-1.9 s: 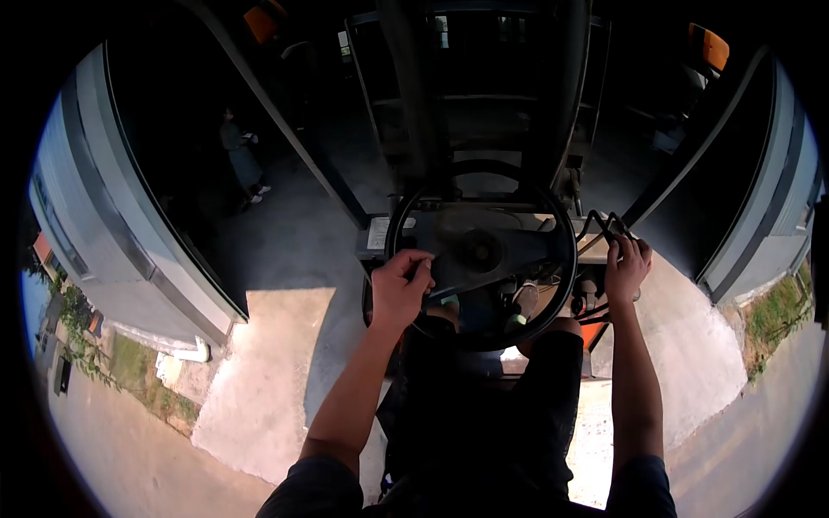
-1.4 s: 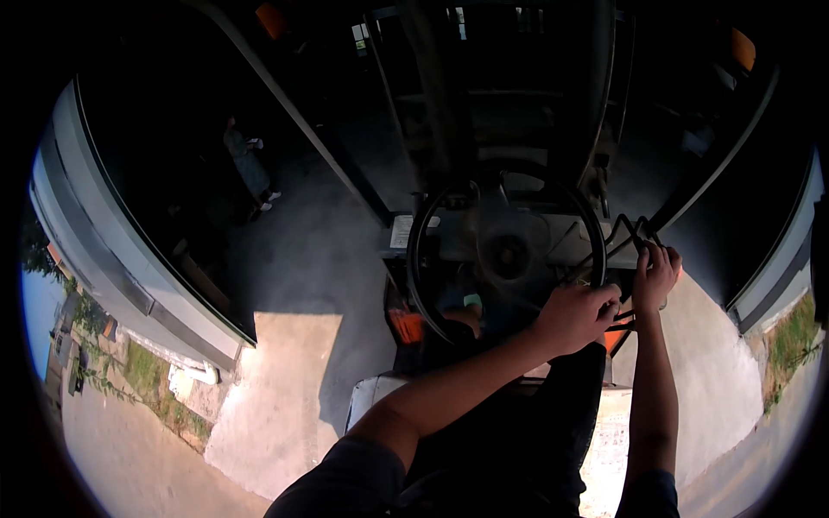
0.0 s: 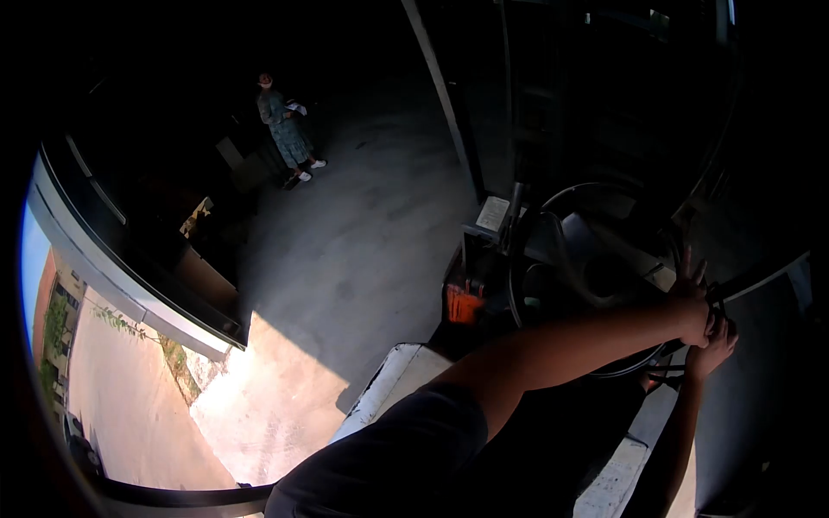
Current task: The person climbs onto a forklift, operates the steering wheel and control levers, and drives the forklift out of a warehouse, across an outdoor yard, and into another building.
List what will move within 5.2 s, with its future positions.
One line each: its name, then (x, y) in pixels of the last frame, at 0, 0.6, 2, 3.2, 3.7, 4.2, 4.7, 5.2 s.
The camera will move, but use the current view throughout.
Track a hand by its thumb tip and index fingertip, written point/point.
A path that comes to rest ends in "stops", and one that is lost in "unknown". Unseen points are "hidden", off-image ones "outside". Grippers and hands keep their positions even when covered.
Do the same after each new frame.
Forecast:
black steering wheel: (601, 277) (574, 196) (669, 229) (735, 246) (740, 259) (740, 243) (789, 309) (798, 290)
outer bent hydraulic lever: (716, 306) (694, 233) (765, 276) (806, 279) (804, 295) (796, 272) (811, 305) (813, 292)
inner bent hydraulic lever: hidden (682, 234) (751, 274) (798, 281) (740, 263) stops
orange forklift: (583, 298) (562, 225) (653, 253) (743, 255) (743, 274) (733, 251) (789, 312) (790, 294)
left hand: (704, 341)/(697, 311) (541, 224)/(543, 168) (705, 344)/(715, 326) (786, 204)/(782, 194) (793, 216)/(780, 202) (723, 324)/(744, 276) (773, 335)/(785, 319) (805, 337)/(806, 336)
right hand: (708, 316)/(717, 307) (688, 238)/(692, 235) (750, 291)/(759, 269) (796, 290)/(808, 274) (795, 282)/(798, 303) (784, 261)/(789, 285) (809, 294)/(807, 315) (809, 274)/(808, 292)

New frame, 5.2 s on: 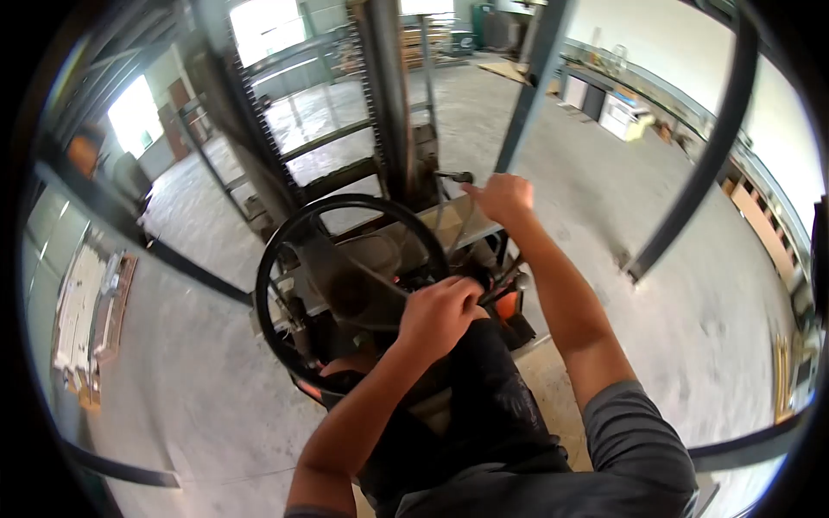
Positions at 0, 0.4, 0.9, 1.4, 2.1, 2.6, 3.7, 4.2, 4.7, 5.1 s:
black steering wheel: (352, 293) (282, 314) (211, 322) (238, 182) (244, 120) (244, 110) (246, 99) (239, 102) (224, 107) (210, 110)
outer bent hydraulic lever: (492, 189) (416, 212) (308, 229) (307, 127) (289, 92) (279, 92) (272, 86) (255, 86) (237, 91) (222, 98)
orange forklift: (386, 278) (302, 317) (226, 330) (244, 197) (247, 128) (249, 117) (248, 107) (241, 103) (224, 111) (211, 114)
left hand: (462, 305)/(465, 301) (304, 215)/(307, 212) (178, 242)/(181, 239) (226, 136)/(228, 135) (231, 108)/(232, 107) (250, 113)/(250, 113) (251, 101)/(251, 101) (225, 96)/(224, 97) (227, 94)/(226, 94) (201, 112)/(201, 112)
right hand: (452, 185)/(486, 195) (369, 212)/(411, 212) (277, 230)/(321, 221) (290, 128)/(315, 123) (283, 93)/(296, 92) (271, 93)/(282, 93) (266, 87)/(274, 86) (251, 88)/(257, 86) (232, 95)/(237, 93) (219, 100)/(223, 99)

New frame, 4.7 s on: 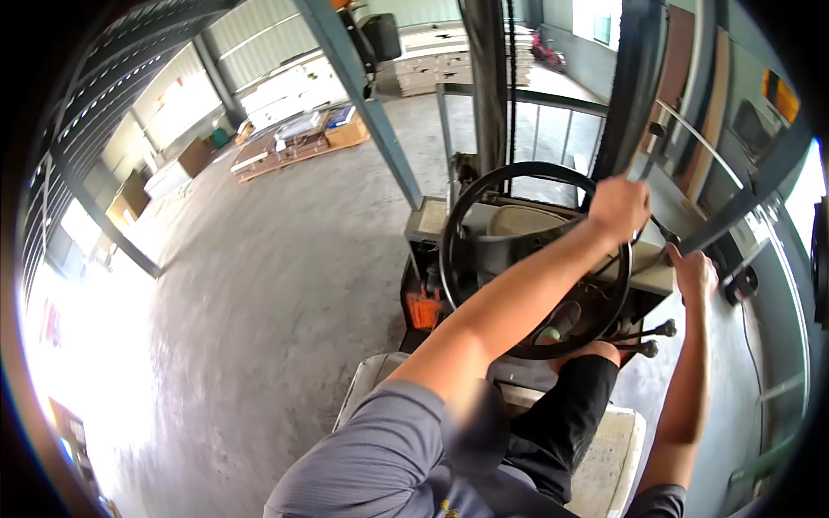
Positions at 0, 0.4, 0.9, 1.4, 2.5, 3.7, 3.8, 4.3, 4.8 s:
black steering wheel: (536, 262) (546, 155) (552, 127) (569, 125) (572, 138) (566, 133) (568, 133) stops
outer bent hydraulic lever: (690, 264) (654, 157) (637, 135) (635, 134) (638, 139) (637, 144) stops
inner bent hydraulic lever: (668, 236) (668, 236) (668, 236) (625, 117) (628, 124) (622, 148) (624, 150) (628, 156) (624, 133)
black-knobbed gear lever: (666, 329) (666, 329) (666, 329) hidden hidden hidden hidden hidden (636, 172)
orange forklift: (528, 265) (542, 153) (554, 127) (577, 125) (583, 135) (566, 134) (568, 135) (573, 133) (581, 137)
left hand: (645, 213)/(640, 212) (509, 107)/(509, 109) (612, 137)/(611, 136) (617, 142)/(617, 141) (551, 97)/(550, 98) (569, 148)/(571, 144) (570, 148)/(571, 145) (572, 147)/(574, 143) (576, 144)/(577, 142)
right hand: (662, 239)/(683, 262) (633, 139)/(652, 156) (621, 122)/(634, 131) (627, 127)/(630, 129) (631, 135)/(632, 134) (627, 152)/(628, 149) (628, 154)/(629, 150) (630, 154)/(631, 150) (632, 171)/(633, 173)

